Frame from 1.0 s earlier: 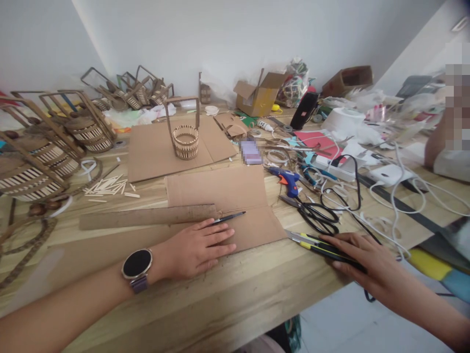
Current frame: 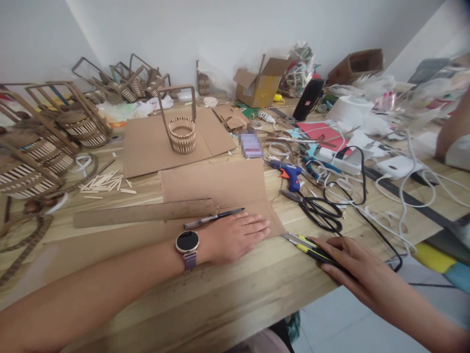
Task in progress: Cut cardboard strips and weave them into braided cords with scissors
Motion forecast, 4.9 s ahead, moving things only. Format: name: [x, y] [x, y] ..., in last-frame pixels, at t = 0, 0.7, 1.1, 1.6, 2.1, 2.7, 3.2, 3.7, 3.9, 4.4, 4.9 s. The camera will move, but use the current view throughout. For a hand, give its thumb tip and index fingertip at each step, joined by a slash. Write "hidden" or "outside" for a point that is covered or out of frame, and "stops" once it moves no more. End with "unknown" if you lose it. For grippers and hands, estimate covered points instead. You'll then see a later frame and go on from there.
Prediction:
yellow and black utility knife: [317, 254] [306, 239] [301, 245] [297, 238] [291, 236] [278, 248] [275, 245] [274, 225] [273, 226] [265, 237] [263, 230]
folded cardboard sheet: [206, 208] [202, 204] [201, 204] [199, 204] [192, 205] [192, 205] [192, 205] [200, 199] [200, 199] [201, 199] [200, 207]
black pen: [222, 214] [221, 208] [222, 208] [222, 207] [219, 206] [219, 206] [219, 206] [222, 197] stops
wide cardboard strip: [145, 213] [140, 217] [140, 217] [137, 221] [132, 227] [132, 227] [132, 227] [146, 218] [147, 218] [148, 218] [151, 214]
left hand: [257, 247]/[269, 233] [263, 234]/[267, 214] [264, 230]/[266, 211] [215, 251]/[228, 233] [221, 245]/[234, 229] [221, 243]/[234, 227] [197, 264]/[197, 223] [210, 245]/[213, 218] [208, 239]/[213, 217] [206, 234]/[213, 217] [178, 258]/[191, 232]
right hand: [322, 262]/[306, 238] [305, 246]/[296, 227] [301, 254]/[291, 232] [294, 246]/[287, 227] [289, 242]/[283, 224] [277, 252]/[268, 232] [273, 249]/[265, 229] [272, 231]/[266, 215] [271, 233]/[263, 217] [263, 243]/[255, 225] [261, 237]/[254, 220]

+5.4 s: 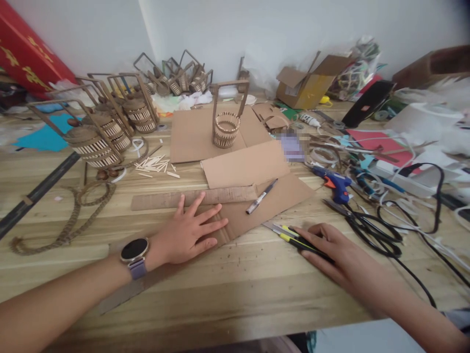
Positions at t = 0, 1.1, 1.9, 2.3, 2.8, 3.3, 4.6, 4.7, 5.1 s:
yellow and black utility knife: [300, 242] [280, 244] [275, 250] [269, 259] [261, 263] [258, 273] [206, 298] [203, 305] [173, 321]
left hand: [217, 241]/[227, 222] [221, 236]/[229, 218] [219, 233]/[228, 217] [217, 232]/[227, 216] [216, 229]/[223, 212] [199, 236]/[214, 222] stops
right hand: [302, 248]/[290, 229] [278, 249]/[270, 230] [275, 257]/[265, 237] [271, 265]/[259, 243] [262, 270]/[251, 247] [257, 280]/[247, 253] [209, 312]/[199, 286] [209, 314]/[199, 287] [178, 326]/[174, 298]

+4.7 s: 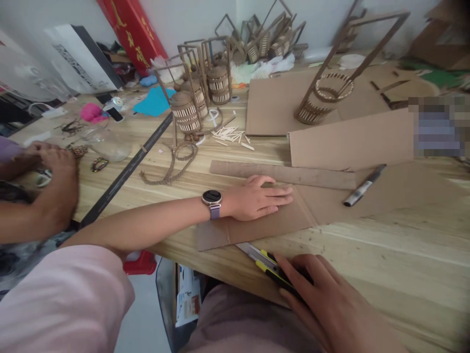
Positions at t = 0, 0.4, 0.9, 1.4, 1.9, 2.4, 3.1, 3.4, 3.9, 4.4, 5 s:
yellow and black utility knife: [278, 273] [252, 272] [248, 264] [248, 277] [242, 277] [244, 281] [245, 285] [367, 267] [412, 269] [422, 275] [422, 275]
folded cardboard sheet: [325, 194] [325, 194] [325, 194] [325, 194] [325, 194] [325, 194] [325, 194] [325, 194] [320, 181] [318, 174] [321, 168]
black pen: [365, 185] [365, 185] [365, 185] [365, 185] [365, 185] [365, 185] [365, 185] [365, 185] [368, 184] [375, 181] [380, 171]
wide cardboard strip: [276, 174] [276, 174] [276, 174] [276, 174] [276, 174] [276, 174] [276, 174] [276, 174] [277, 166] [281, 155] [288, 147]
long thin cardboard strip: hidden hidden hidden hidden hidden hidden hidden hidden hidden [271, 218] [302, 213]
left hand: [277, 209]/[291, 200] [275, 208]/[291, 199] [275, 208]/[292, 199] [275, 208]/[292, 200] [275, 207]/[292, 198] [276, 207]/[292, 199] [276, 208]/[292, 199] [283, 236]/[292, 196] [276, 224]/[287, 182] [276, 194]/[280, 185] [280, 190]/[281, 188]
right hand: [285, 283]/[272, 256] [260, 278]/[250, 255] [256, 268]/[244, 250] [256, 285]/[244, 259] [248, 285]/[235, 261] [249, 288]/[236, 264] [256, 291]/[240, 267] [371, 282]/[351, 248] [424, 278]/[390, 249] [401, 238]/[364, 225] [378, 224]/[372, 229]

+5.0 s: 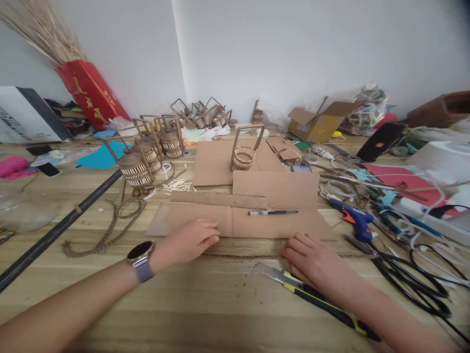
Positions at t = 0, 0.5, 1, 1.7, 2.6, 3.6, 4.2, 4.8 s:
long thin cardboard strip: [235, 256] [251, 232] [252, 206] [253, 206] [253, 215] [256, 209] [259, 203] [252, 199]
left hand: [216, 237]/[221, 234] [212, 271]/[207, 286] [234, 247]/[233, 261] [241, 228]/[246, 241] [253, 260]/[242, 261] [255, 251]/[244, 269] [257, 260]/[251, 277] [248, 249]/[242, 265]
right hand: [284, 254]/[284, 259] [318, 191]/[310, 192] [273, 213]/[267, 207] [256, 232]/[245, 219] [253, 232]/[253, 212] [253, 230]/[246, 221] [255, 228]/[250, 218] [249, 249]/[256, 257]

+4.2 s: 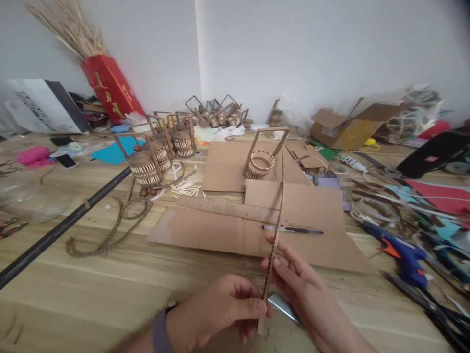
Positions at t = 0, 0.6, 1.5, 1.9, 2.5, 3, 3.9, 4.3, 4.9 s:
long thin cardboard strip: [278, 224] [271, 220] [266, 219] [262, 215] [264, 215] [264, 215] [271, 210] [278, 211] [276, 212]
left hand: [276, 305]/[265, 317] [267, 291]/[255, 302] [271, 291]/[254, 295] [275, 295]/[254, 296] [274, 296]/[254, 295] [263, 286]/[255, 298] [265, 302]/[263, 312] [250, 300]/[259, 305] [260, 295]/[261, 299]
right hand: [272, 255]/[264, 237] [265, 285]/[273, 295] [257, 308]/[259, 325] [252, 308]/[258, 324] [256, 306]/[265, 326] [254, 306]/[262, 326] [263, 298]/[273, 322] [265, 299]/[273, 322] [268, 297]/[265, 296]

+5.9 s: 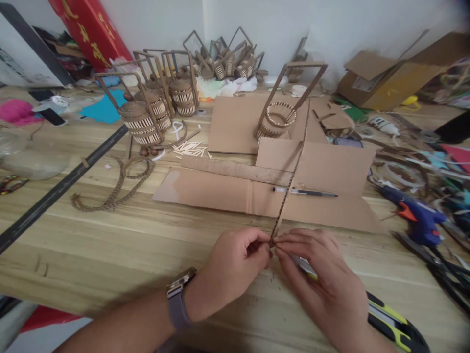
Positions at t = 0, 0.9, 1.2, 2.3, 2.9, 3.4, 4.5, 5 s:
long thin cardboard strip: [297, 167] [295, 166] [297, 166] [297, 166] [299, 167] [300, 166] [302, 169] [311, 174]
left hand: [267, 247]/[281, 253] [271, 247]/[275, 251] [277, 247]/[278, 250] [259, 243]/[268, 248] [273, 250]/[273, 258] [275, 248]/[270, 252] [274, 250]/[269, 253] [278, 252]/[269, 256]
right hand: [280, 250]/[276, 251] [286, 248]/[283, 247] [289, 246]/[286, 242] [286, 241]/[281, 246] [270, 242]/[275, 260] [268, 244]/[275, 255] [271, 252]/[275, 255] [273, 253]/[279, 259]

